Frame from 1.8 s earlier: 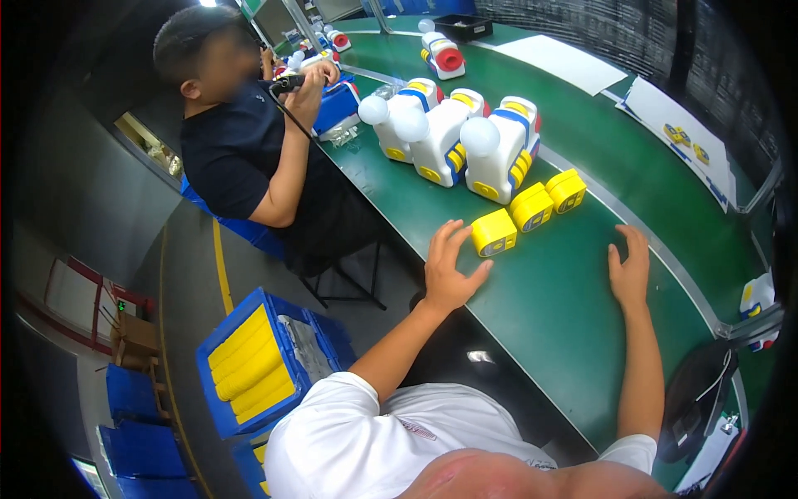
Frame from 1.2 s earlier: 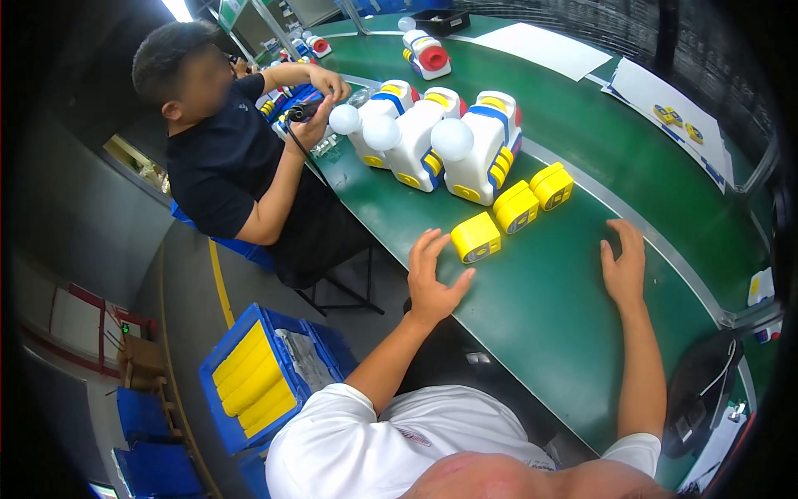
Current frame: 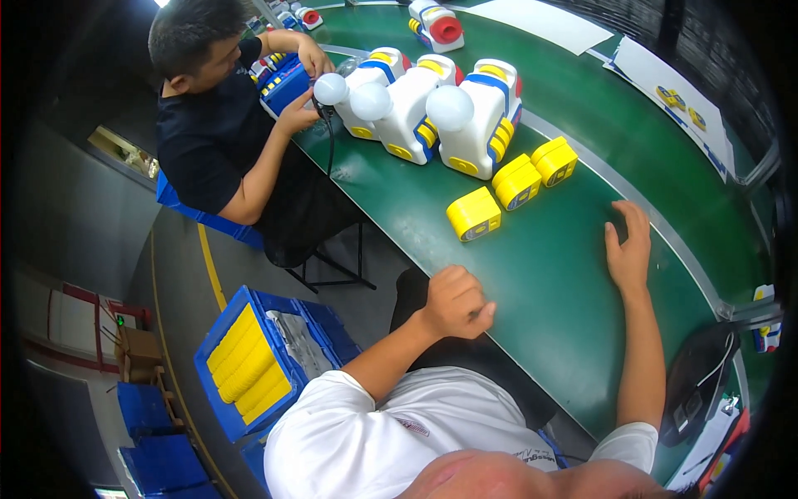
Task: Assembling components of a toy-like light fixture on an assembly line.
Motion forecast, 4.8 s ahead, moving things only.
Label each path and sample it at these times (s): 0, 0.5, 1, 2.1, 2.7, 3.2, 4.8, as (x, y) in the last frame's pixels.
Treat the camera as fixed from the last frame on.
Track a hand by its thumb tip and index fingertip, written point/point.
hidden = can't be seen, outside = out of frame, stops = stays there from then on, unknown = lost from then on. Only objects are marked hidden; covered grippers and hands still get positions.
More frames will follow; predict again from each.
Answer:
left hand: (489, 300)/(475, 303) (498, 309)/(471, 313) (476, 273)/(469, 267) (410, 369)/(422, 344) (410, 366)/(422, 343) (410, 367)/(422, 343) (483, 238)/(471, 222)
right hand: (613, 228)/(617, 207) (615, 229)/(619, 208) (588, 231)/(589, 218) (563, 232)/(564, 215) (564, 229)/(564, 212) (564, 231)/(563, 214) (534, 202)/(529, 183)

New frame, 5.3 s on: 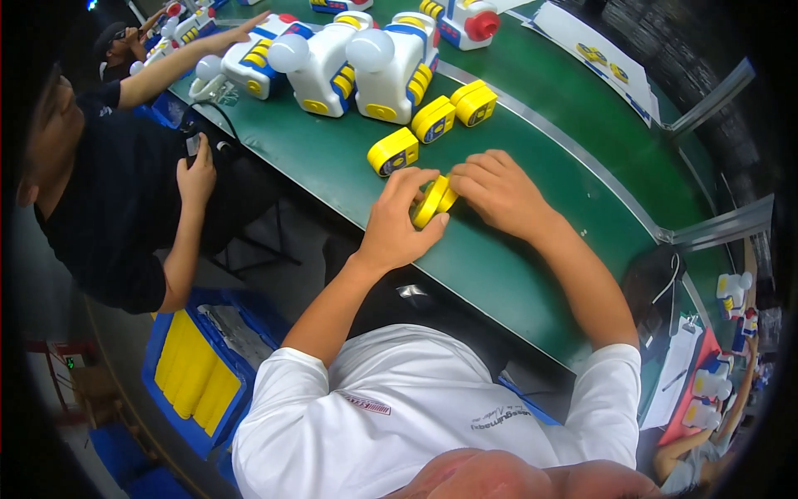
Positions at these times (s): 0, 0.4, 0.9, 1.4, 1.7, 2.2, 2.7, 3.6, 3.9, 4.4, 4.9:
stack of yellow plastic covers: (433, 201) (440, 191) (467, 194) (474, 196) (475, 199) (477, 203) (476, 204) (479, 203) stops
left hand: (442, 209)/(433, 175) (439, 205)/(437, 167) (469, 220)/(455, 166) (449, 225)/(450, 161) (458, 225)/(456, 169) (465, 224)/(457, 178) (465, 227)/(459, 180) (464, 222)/(458, 178) (464, 222)/(461, 187) (338, 236)/(272, 155) unknown
right hand: (471, 198)/(461, 183) (493, 126)/(484, 103) (496, 200)/(485, 175) (473, 221)/(487, 173) (475, 221)/(487, 174) (476, 226)/(484, 178) (475, 228)/(482, 186) (478, 226)/(485, 184) (479, 226)/(488, 184) (479, 226)/(488, 184) (479, 233)/(492, 189)

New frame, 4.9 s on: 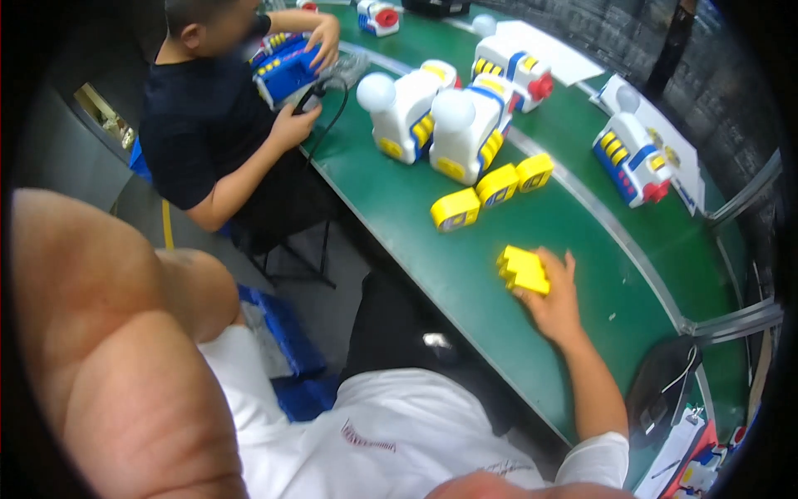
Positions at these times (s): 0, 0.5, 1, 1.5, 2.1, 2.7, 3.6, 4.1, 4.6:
stack of yellow plastic covers: (524, 269) (519, 264) (522, 270) (521, 267) (521, 268) (518, 269) (498, 256) (483, 252) (484, 243)
white toy train lamp with bulb: (511, 69) (511, 69) (511, 69) (511, 69) (511, 69) (511, 69) (511, 69) (607, 128) (630, 165)
left hand: (119, 341)/(67, 239) (161, 430)/(98, 378) (477, 325)/(486, 313) (488, 281)/(494, 267) (487, 281)/(492, 268) (481, 283)/(486, 272) (603, 159)/(613, 130) (619, 136)/(603, 97) (618, 171)/(626, 121)
right hand: (513, 298)/(533, 259) (515, 287)/(531, 249) (517, 291)/(534, 253) (515, 290)/(533, 252) (514, 291)/(532, 253) (511, 290)/(528, 252) (491, 277)/(511, 243) (476, 273)/(496, 238) (478, 269)/(497, 233)

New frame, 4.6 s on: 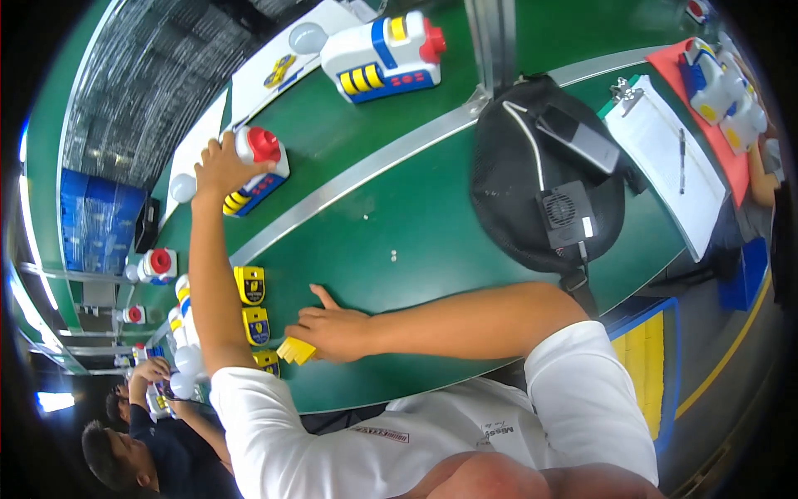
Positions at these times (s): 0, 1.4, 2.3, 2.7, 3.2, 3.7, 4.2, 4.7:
stack of yellow plastic covers: (297, 349) (300, 345) (315, 330) stops
white toy train lamp with bulb: (251, 172) (271, 156) stops
left hand: (274, 162)/(231, 133) (408, 148)/(406, 92) (331, 346)/(279, 336) (330, 346)/(291, 329) (329, 351)/(292, 334) (330, 347)/(292, 331) stops
right hand: (319, 359)/(293, 335) (312, 356)/(288, 334) (337, 336)/(306, 308) (339, 338)/(307, 310) (340, 339)/(308, 315) (339, 332)/(309, 306) stops

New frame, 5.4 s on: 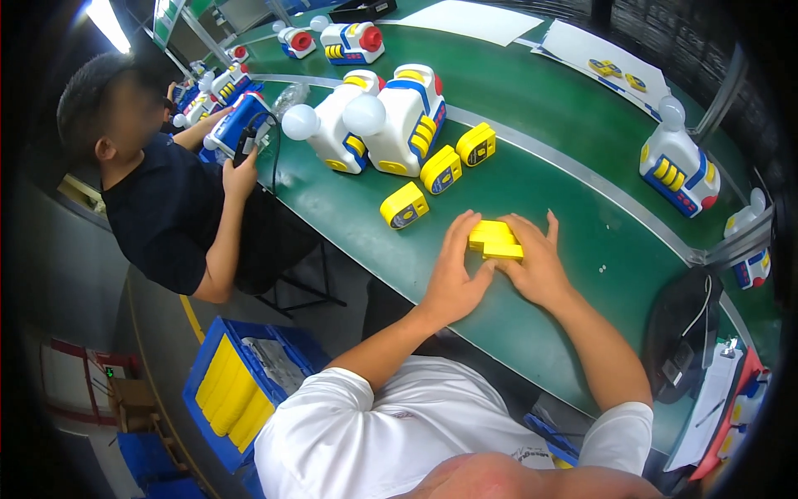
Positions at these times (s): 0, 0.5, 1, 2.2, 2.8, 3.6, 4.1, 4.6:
stack of yellow plastic covers: (494, 240) (499, 240) (498, 239) (479, 234) (476, 235) (475, 233) (470, 231) (485, 233)
white toy train lamp with bulb: (405, 121) (405, 121) (405, 121) (414, 77) (413, 90) (556, 75) (627, 110) (658, 149)
right hand: (496, 262)/(504, 221) (499, 262)/(506, 223) (497, 261)/(507, 222) (480, 260)/(493, 221) (483, 256)/(492, 219) (477, 257)/(490, 217) (471, 258)/(482, 219) (487, 257)/(499, 217)

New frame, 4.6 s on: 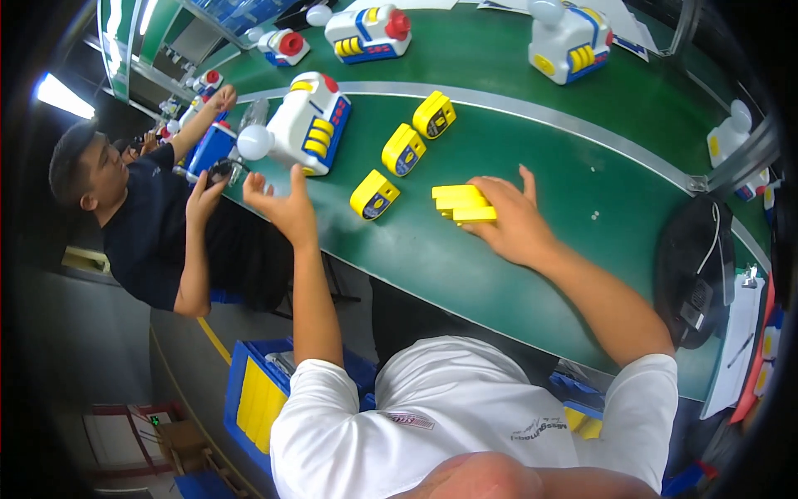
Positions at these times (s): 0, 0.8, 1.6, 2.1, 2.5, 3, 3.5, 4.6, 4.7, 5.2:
stack of yellow plastic covers: (463, 203) (463, 200) (471, 205) (475, 206) (476, 203) (479, 206) (472, 206) (483, 203) stops
yellow cover with blue label: (374, 196) (374, 196) (374, 196) (373, 188) (363, 184) stops
white toy train lamp with bulb: (308, 124) (308, 77) (311, 121) stops
left hand: (300, 164)/(255, 169) (304, 41)/(275, 45) (324, 189)/(288, 181) (383, 195)/(360, 169) (380, 187)/(348, 159) (475, 236)/(457, 187) (467, 228)/(452, 189) (459, 218)/(449, 194) stops

